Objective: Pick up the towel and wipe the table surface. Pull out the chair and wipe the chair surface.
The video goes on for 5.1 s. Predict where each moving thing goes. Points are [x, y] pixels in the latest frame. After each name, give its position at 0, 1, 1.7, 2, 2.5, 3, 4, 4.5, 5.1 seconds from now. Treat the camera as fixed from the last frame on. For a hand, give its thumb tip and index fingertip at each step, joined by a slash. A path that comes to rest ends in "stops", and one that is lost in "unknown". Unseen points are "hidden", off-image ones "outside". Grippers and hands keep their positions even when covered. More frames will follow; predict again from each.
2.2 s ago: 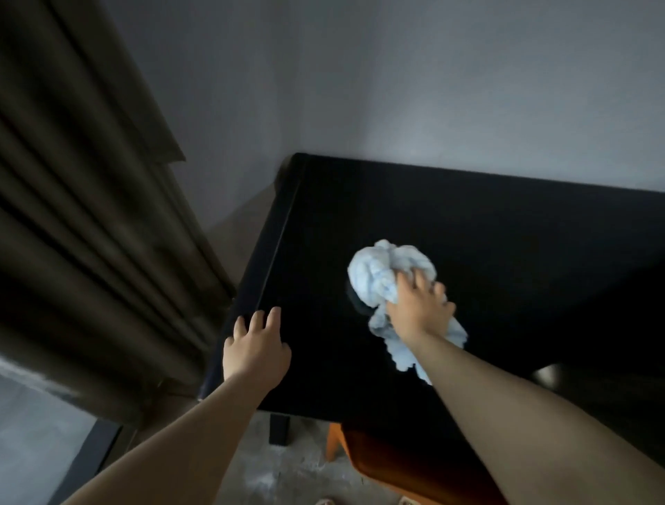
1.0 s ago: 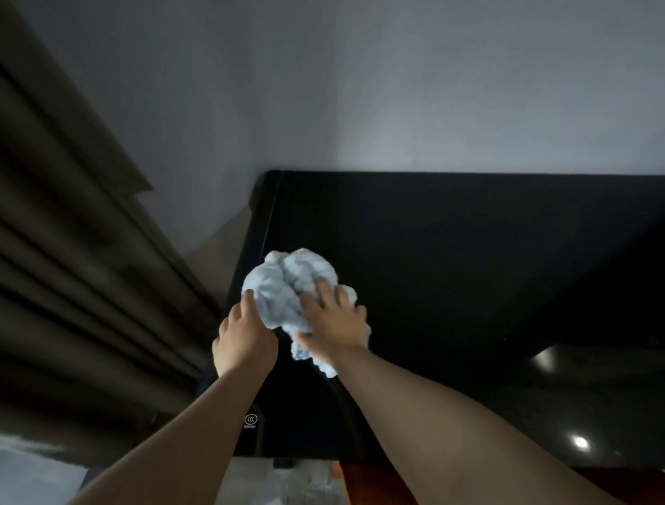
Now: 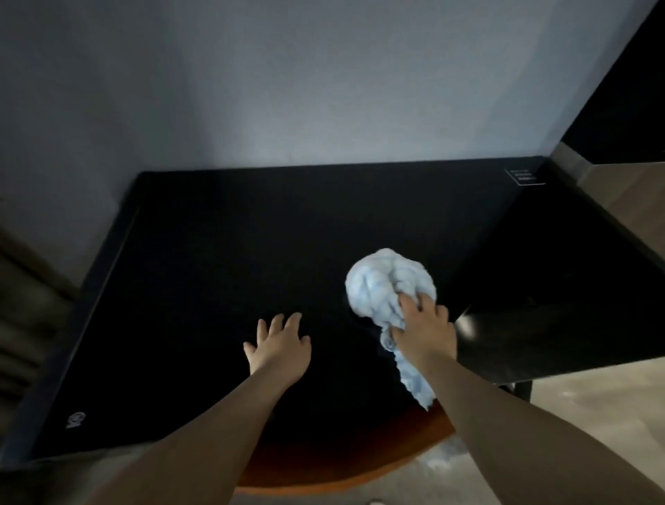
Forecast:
light blue towel: [398, 307] [581, 345] [589, 344] [461, 341] [559, 349] [553, 371] [402, 392] [416, 424] outside
orange chair: [348, 458] [348, 458] [348, 458] [348, 458] [348, 458] [348, 458] [321, 437] [330, 439] outside
left hand: [305, 332]/[296, 307] [410, 342]/[403, 309] [398, 336]/[394, 303] [400, 349]/[394, 314] [413, 373]/[402, 334] [404, 437]/[387, 409] [313, 465]/[313, 449] [316, 484]/[314, 485] outside
right hand: [388, 321]/[399, 289] [554, 352]/[585, 341] [571, 360]/[601, 342] [463, 367]/[474, 327] [551, 385]/[581, 355] [556, 384]/[570, 358] [402, 472]/[386, 414] [413, 462]/[402, 449] outside

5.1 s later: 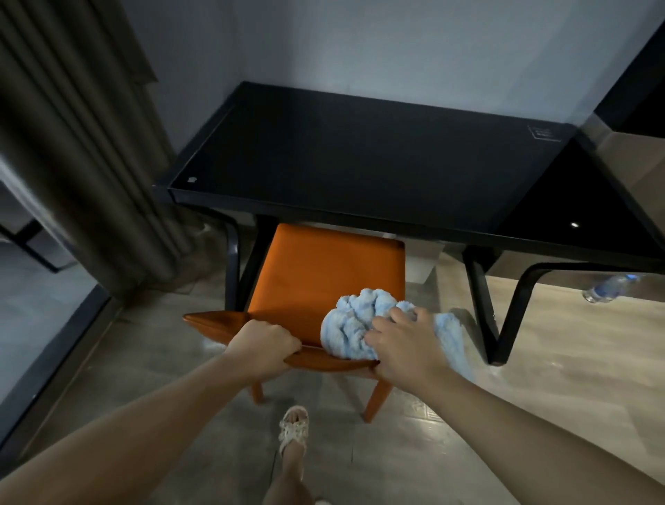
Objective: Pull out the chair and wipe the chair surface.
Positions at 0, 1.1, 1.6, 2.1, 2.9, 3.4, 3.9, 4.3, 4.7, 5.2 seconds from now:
light blue towel: [379, 328] outside [442, 422] [447, 368] [364, 334] [294, 321] [269, 317] [264, 337] [276, 306] [288, 283]
orange chair: [317, 307] [295, 395] [301, 411] stops
left hand: [295, 354]/[295, 355] outside [346, 417]/[340, 391] [375, 397]/[355, 374] [319, 377]/[293, 363] [255, 401]/[225, 403] [256, 400]/[229, 411] [261, 397]/[231, 409] [255, 380]/[228, 379] [257, 374]/[229, 379]
right hand: [371, 353]/[364, 343] outside [431, 414]/[442, 412] [438, 365]/[433, 338] [343, 359]/[328, 324] [271, 328]/[262, 304] [236, 341]/[230, 339] [231, 370]/[219, 364] [241, 343]/[230, 329] [254, 303]/[246, 293]

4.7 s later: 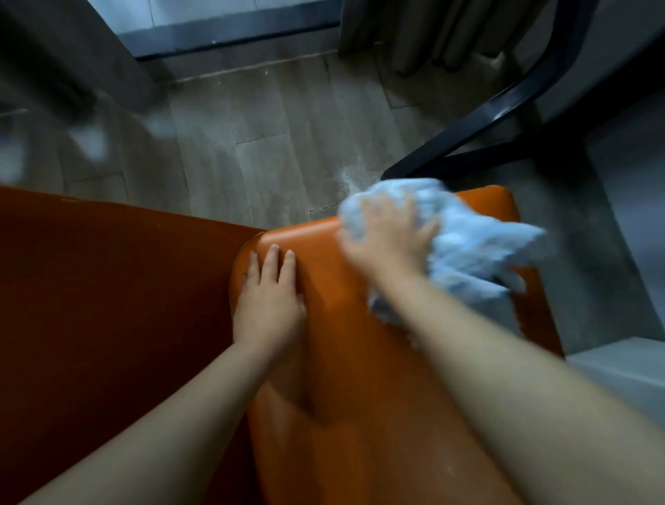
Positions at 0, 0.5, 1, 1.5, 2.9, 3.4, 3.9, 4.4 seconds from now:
light blue towel: [442, 250] [500, 244] [495, 250] [494, 253] [454, 295] [491, 309] [509, 291] [495, 254]
left hand: [301, 285]/[285, 240] [312, 282]/[285, 243] [324, 284]/[285, 243] [294, 291]/[266, 243] [258, 346]/[249, 298] [298, 331]/[289, 282] [349, 298]/[324, 250] [374, 343]/[360, 268]
right hand: [346, 227]/[360, 194] [426, 205]/[436, 179] [492, 199]/[514, 186] [424, 210]/[446, 184] [387, 286]/[393, 233] [425, 280]/[445, 243] [486, 251]/[507, 214] [468, 213]/[487, 181]

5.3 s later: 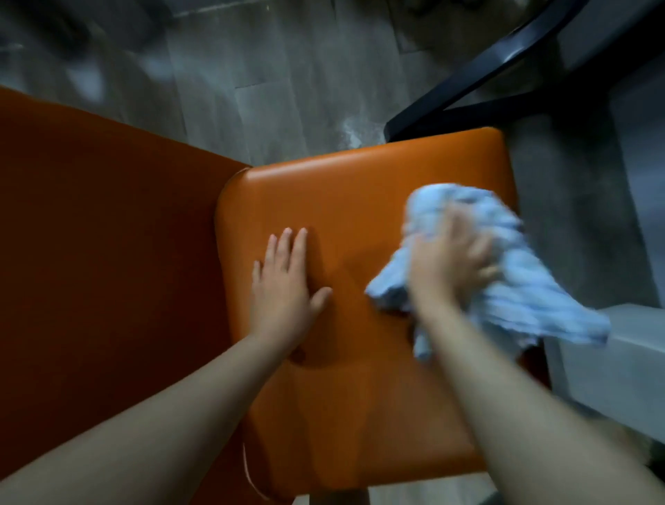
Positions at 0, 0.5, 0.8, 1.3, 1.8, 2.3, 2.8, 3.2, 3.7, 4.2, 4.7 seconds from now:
light blue towel: [473, 271] [373, 258] [344, 359] [323, 374] [332, 378] [391, 372] [437, 361] [510, 382] [491, 333] [479, 366] [421, 328]
left hand: [327, 279]/[298, 222] [239, 306]/[219, 276] [214, 321]/[205, 291] [170, 313]/[174, 274] [211, 323]/[210, 284] [273, 341]/[273, 288] [330, 329]/[326, 283] [315, 336]/[328, 280] [300, 338]/[330, 281] [282, 359]/[304, 299] [254, 359]/[264, 312]
right hand: [415, 234]/[444, 203] [301, 246]/[315, 205] [298, 384]/[278, 362] [268, 427]/[259, 413] [281, 416]/[258, 374] [323, 399]/[305, 337] [366, 365]/[366, 308] [468, 328]/[511, 301] [454, 293]/[494, 259] [437, 314]/[478, 283] [357, 309]/[377, 268]

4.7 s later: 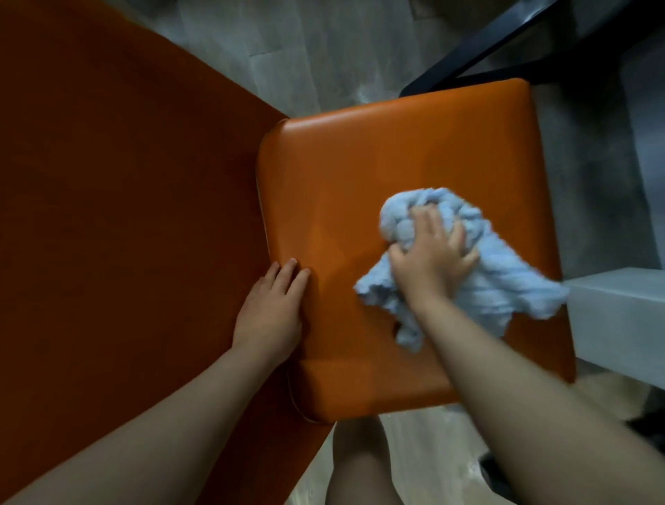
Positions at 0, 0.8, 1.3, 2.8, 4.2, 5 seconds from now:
light blue towel: [452, 266] [365, 342] [380, 366] [466, 339] [486, 132] [472, 112]
left hand: [298, 296]/[305, 254] [259, 271]/[259, 241] [279, 284]/[286, 253] [351, 288]/[364, 243] [370, 224]/[366, 141] [348, 216]/[307, 153]
right hand: [391, 251]/[409, 213] [311, 371]/[291, 340] [347, 436]/[321, 409] [405, 336]/[416, 291] [475, 77]/[495, 64] [419, 85]/[439, 82]

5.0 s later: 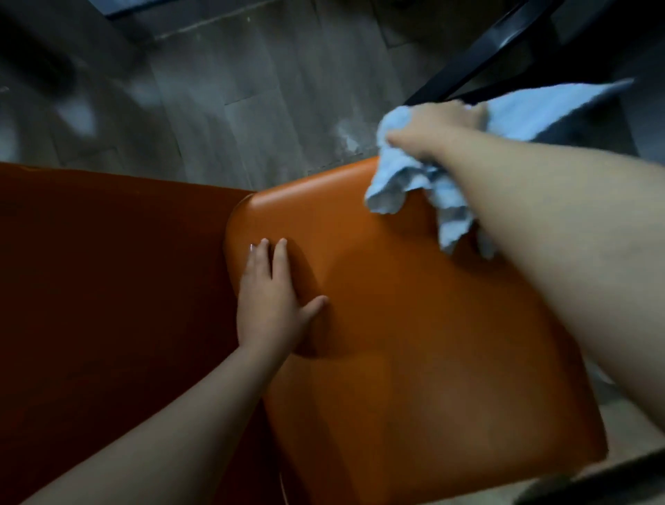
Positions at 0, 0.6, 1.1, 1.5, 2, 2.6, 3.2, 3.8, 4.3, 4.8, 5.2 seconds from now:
light blue towel: [452, 161] [447, 173] [558, 371] [552, 381] [552, 461] [409, 482] [416, 462] [387, 429] [349, 378] [308, 280] [310, 297]
left hand: [328, 292]/[276, 231] [358, 290]/[317, 228] [441, 320]/[434, 263] [414, 377]/[420, 324] [376, 424]/[375, 366] [304, 466]/[312, 404] [287, 448]/[289, 383] [259, 384]/[252, 329] [220, 340]/[227, 291] [136, 296]/[161, 276] [139, 312]/[163, 283]
right hand: [390, 141]/[413, 131] [387, 145]/[407, 125] [566, 306]/[564, 319] [570, 328]/[575, 319] [602, 455]/[572, 434] [452, 482]/[433, 467] [342, 444]/[374, 390] [324, 465]/[346, 395] [291, 420]/[270, 385] [233, 283]/[222, 252] [232, 325]/[233, 305]

